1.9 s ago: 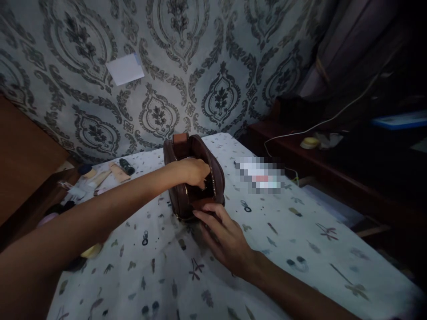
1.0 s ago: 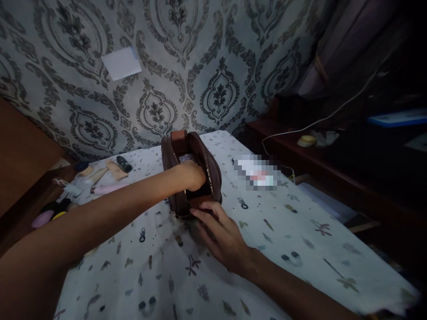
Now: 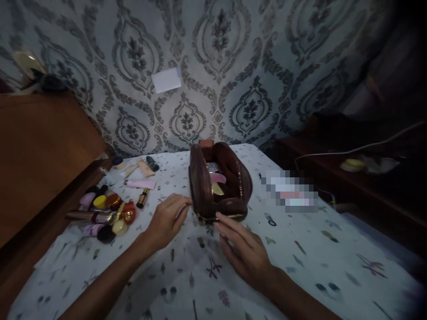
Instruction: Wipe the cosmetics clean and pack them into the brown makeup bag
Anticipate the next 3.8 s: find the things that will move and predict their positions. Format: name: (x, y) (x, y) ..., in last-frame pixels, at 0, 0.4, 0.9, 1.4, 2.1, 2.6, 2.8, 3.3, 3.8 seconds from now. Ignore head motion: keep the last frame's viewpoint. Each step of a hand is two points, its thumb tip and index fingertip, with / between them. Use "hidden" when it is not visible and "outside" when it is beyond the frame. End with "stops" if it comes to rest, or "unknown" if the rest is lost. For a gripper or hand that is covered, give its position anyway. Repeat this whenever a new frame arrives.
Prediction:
red cream jar with gold lid: (113, 202) (113, 202) (113, 202) (113, 202) (113, 201) (112, 193) (131, 196) (148, 204) (151, 203)
left hand: (188, 206)/(195, 205) (177, 220)/(183, 221) (159, 214)/(163, 212) (144, 208)/(153, 200) (113, 203)/(114, 197) (112, 193)/(111, 184) (124, 195)/(130, 186) (139, 197)/(150, 198) (142, 199)/(151, 197)
right hand: (224, 237)/(212, 225) (194, 246)/(189, 251) (153, 202)/(158, 211) (150, 204)/(154, 210) (150, 205)/(153, 210) (148, 208)/(152, 207) (143, 213)/(151, 196) (141, 215)/(148, 199) (149, 205)/(150, 202)

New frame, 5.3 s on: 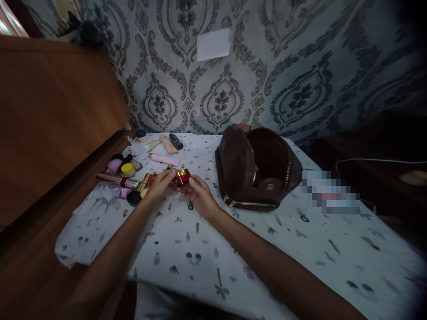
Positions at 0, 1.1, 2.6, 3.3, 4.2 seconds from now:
red cream jar with gold lid: (182, 177) (186, 178) (205, 192) (374, 178) (339, 231)
left hand: (177, 170)/(182, 174) (181, 173)/(179, 174) (194, 169)/(192, 169) (270, 190)/(269, 190) (255, 210)/(272, 197)
right hand: (189, 178)/(188, 177) (191, 175)/(188, 176) (207, 196)/(200, 180) (363, 179)/(313, 166) (356, 252)/(286, 197)

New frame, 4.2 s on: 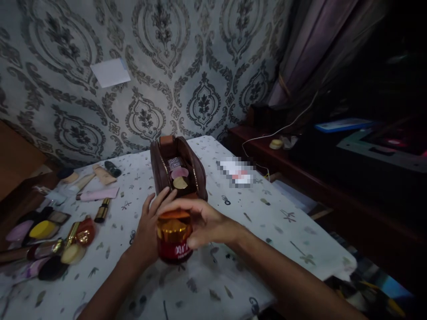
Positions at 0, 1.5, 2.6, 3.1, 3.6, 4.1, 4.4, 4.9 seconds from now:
red cream jar with gold lid: (175, 237) (149, 242) (131, 233) (138, 232) (147, 226) (143, 232) (153, 231) (143, 229)
white wipe: hidden hidden (32, 265) (117, 234) (130, 231) (123, 233) (139, 237) (122, 240)
left hand: (176, 219)/(184, 203) (60, 256)/(71, 245) (39, 261)/(35, 260) (122, 230)/(125, 218) (132, 231)/(135, 217) (127, 231)/(136, 221) (140, 245)/(148, 229) (127, 223)/(134, 226)
right hand: (188, 250)/(159, 214) (149, 237)/(145, 229) (133, 232)/(135, 221) (134, 236)/(141, 218) (134, 242)/(142, 218) (133, 250)/(141, 219) (142, 244)/(142, 227) (133, 248)/(142, 207)

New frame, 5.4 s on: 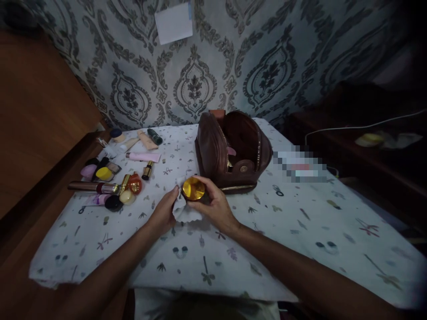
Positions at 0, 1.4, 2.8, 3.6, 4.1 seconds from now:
white wipe: (183, 209) (183, 197) (180, 193) (178, 201) (169, 190)
left hand: (181, 185)/(190, 190) (187, 202)/(187, 183) (186, 196)/(186, 188) (187, 196)/(183, 196) (178, 185)/(174, 185)
right hand: (186, 202)/(191, 178) (189, 195)/(194, 192) (190, 200)/(194, 184) (195, 199)/(197, 177) (188, 201)/(187, 180)

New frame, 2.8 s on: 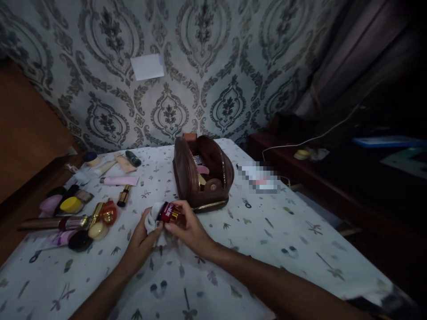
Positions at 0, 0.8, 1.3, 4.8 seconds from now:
red cream jar with gold lid: (171, 214) (172, 212) (167, 214) (148, 201)
white wipe: (154, 219) (151, 227) (142, 217) (135, 198)
yellow makeup puff: (202, 180) (202, 180) (202, 180) (199, 151)
left hand: (162, 220)/(162, 211) (162, 220)/(159, 221) (153, 210)/(149, 210) (200, 196)/(211, 181)
right hand: (165, 224)/(170, 207) (170, 223)/(171, 199) (164, 225)/(163, 203) (200, 162)/(197, 154)

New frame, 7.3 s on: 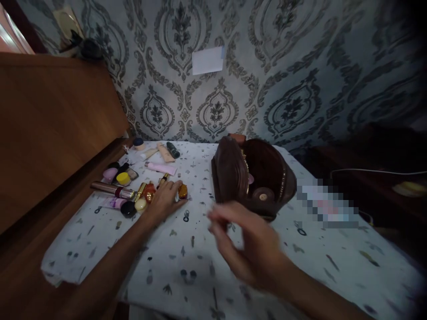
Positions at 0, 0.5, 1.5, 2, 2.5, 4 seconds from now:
red cream jar with gold lid: (182, 192) (178, 190) (190, 199) (188, 193) (174, 193) (173, 194)
white wipe: (174, 191) (170, 194) (174, 196) (176, 196) (178, 216) hidden
left hand: (185, 199)/(182, 184) (181, 193)/(181, 184) (189, 202)/(192, 186) (186, 196)/(185, 189) (187, 210)/(189, 205) (205, 228)/(199, 223)

